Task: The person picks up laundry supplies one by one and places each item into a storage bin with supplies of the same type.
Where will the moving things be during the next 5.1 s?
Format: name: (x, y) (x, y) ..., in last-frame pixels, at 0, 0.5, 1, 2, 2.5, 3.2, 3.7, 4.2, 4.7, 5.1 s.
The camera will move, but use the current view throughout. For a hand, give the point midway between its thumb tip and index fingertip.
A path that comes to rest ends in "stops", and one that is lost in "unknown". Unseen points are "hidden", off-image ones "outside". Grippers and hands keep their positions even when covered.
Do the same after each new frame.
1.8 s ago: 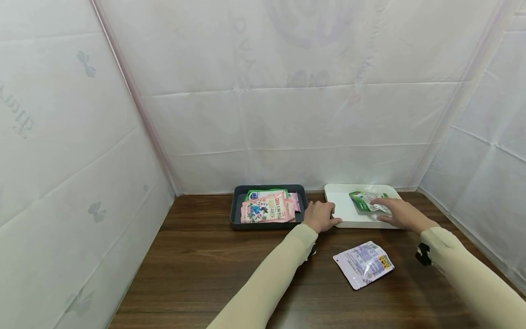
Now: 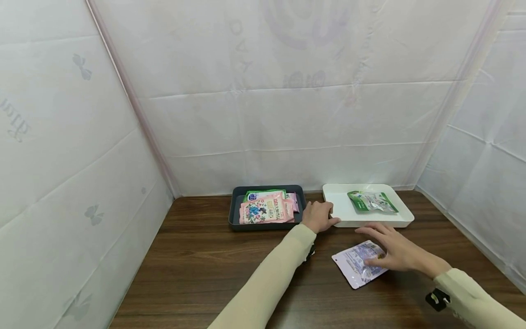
light purple laundry pouch: (362, 264) (362, 264) (362, 264) (361, 265) (361, 265) (362, 264) (363, 265) (367, 260) (370, 249) (373, 238)
right hand: (354, 247) (353, 258) (353, 266) (353, 268) (354, 267) (357, 267) (358, 267) (364, 264) (367, 254) (368, 243)

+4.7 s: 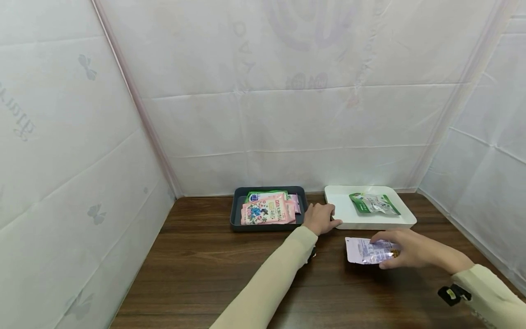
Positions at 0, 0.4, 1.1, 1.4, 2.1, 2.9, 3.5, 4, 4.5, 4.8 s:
light purple laundry pouch: (372, 250) (375, 240) (375, 224) (374, 218) (368, 199) (359, 195) (355, 196) (350, 200) stops
right hand: (369, 255) (370, 244) (370, 228) (370, 223) (362, 204) (355, 199) (352, 200) (348, 203) stops

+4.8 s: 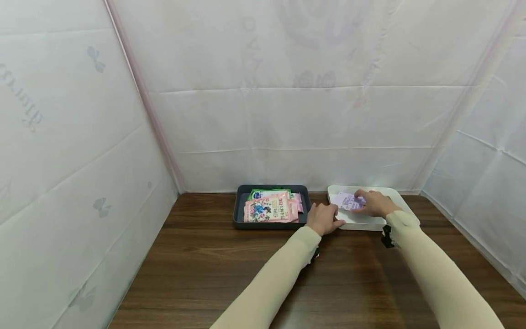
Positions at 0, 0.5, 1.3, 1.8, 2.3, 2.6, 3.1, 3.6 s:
right hand: (348, 205) (347, 206) (347, 208) (346, 203) (353, 208) (355, 219) (359, 235) (363, 247)

